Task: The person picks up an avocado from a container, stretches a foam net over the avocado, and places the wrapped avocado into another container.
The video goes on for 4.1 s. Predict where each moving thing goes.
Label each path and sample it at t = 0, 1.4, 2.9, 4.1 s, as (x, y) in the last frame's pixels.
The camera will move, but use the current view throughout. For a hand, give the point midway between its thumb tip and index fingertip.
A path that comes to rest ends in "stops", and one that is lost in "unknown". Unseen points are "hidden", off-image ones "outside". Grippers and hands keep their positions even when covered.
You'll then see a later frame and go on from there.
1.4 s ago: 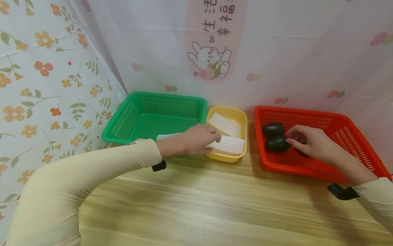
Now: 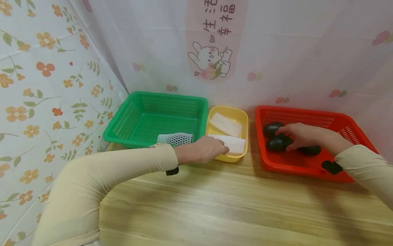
dark green avocado: (279, 143) (285, 143) (266, 138) (243, 161)
right hand: (284, 144) (288, 145) (269, 140) (247, 162)

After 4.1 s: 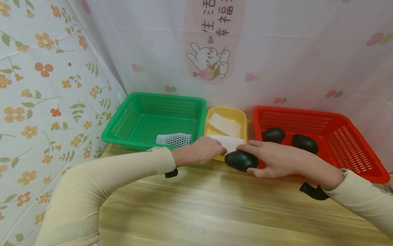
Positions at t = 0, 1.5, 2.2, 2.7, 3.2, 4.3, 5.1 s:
dark green avocado: (241, 161) (229, 183) stops
white foam net sleeve: (227, 143) (227, 143) (227, 143) (227, 143) (229, 145) (229, 131) (216, 169)
left hand: (222, 156) (221, 156) (221, 155) (228, 148) (228, 146) (224, 131) (207, 168)
right hand: (246, 162) (233, 185) stops

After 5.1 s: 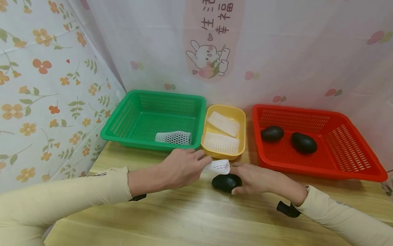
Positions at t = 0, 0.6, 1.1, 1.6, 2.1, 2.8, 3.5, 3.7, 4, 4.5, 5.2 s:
white foam net sleeve: (215, 167) (202, 175) (205, 177) (202, 179) (197, 181) (196, 181) (199, 179) stops
left hand: (206, 166) (200, 175) (210, 175) (209, 180) (207, 179) (207, 174) (210, 174) stops

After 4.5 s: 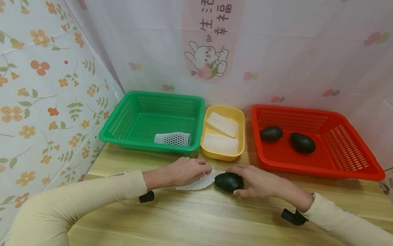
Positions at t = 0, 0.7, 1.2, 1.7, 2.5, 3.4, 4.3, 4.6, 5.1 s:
dark green avocado: (229, 182) (229, 178) (227, 176) (226, 176) stops
white foam net sleeve: (198, 182) (199, 183) (202, 183) (202, 183) (205, 179) (212, 178) (212, 170) stops
left hand: (207, 176) (210, 178) (212, 178) (211, 178) (212, 175) (219, 180) (216, 180) (218, 180) (220, 179)
right hand: (232, 183) (233, 179) (231, 178) (230, 178) (228, 176) stops

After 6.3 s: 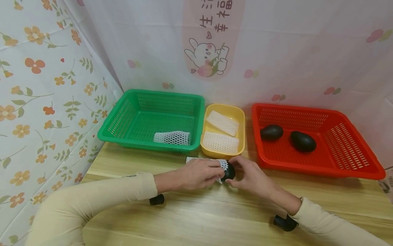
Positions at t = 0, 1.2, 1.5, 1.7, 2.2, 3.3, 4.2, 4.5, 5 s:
dark green avocado: (225, 171) (224, 170) (224, 170) (224, 171) (223, 170) (221, 170) (218, 172) (215, 173) (210, 175)
white foam net sleeve: (212, 165) (213, 164) (213, 164) (213, 164) (212, 164) (214, 165) (215, 167) (212, 173) (209, 174)

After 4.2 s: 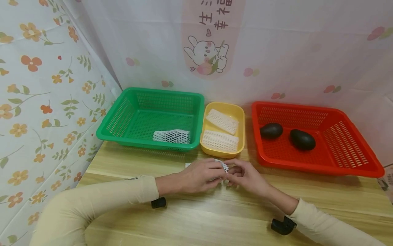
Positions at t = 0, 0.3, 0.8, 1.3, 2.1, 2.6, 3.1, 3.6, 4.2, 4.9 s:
dark green avocado: (218, 170) (215, 171) (210, 173) (211, 173) (210, 174) (209, 174) (210, 175) (210, 173) (209, 169) (213, 172)
white foam net sleeve: (214, 165) (212, 172) (209, 172) (209, 173) (209, 174) (209, 173) (209, 174) (210, 172) (209, 168) (212, 171)
left hand: (225, 181) (227, 181) (221, 174) (223, 175) (224, 176) (221, 175) (223, 178) (219, 172) (215, 170) (219, 172)
right hand: (225, 172) (223, 174) (222, 174) (221, 174) (221, 174) (221, 175) (220, 175) (224, 177) (228, 176) (232, 175)

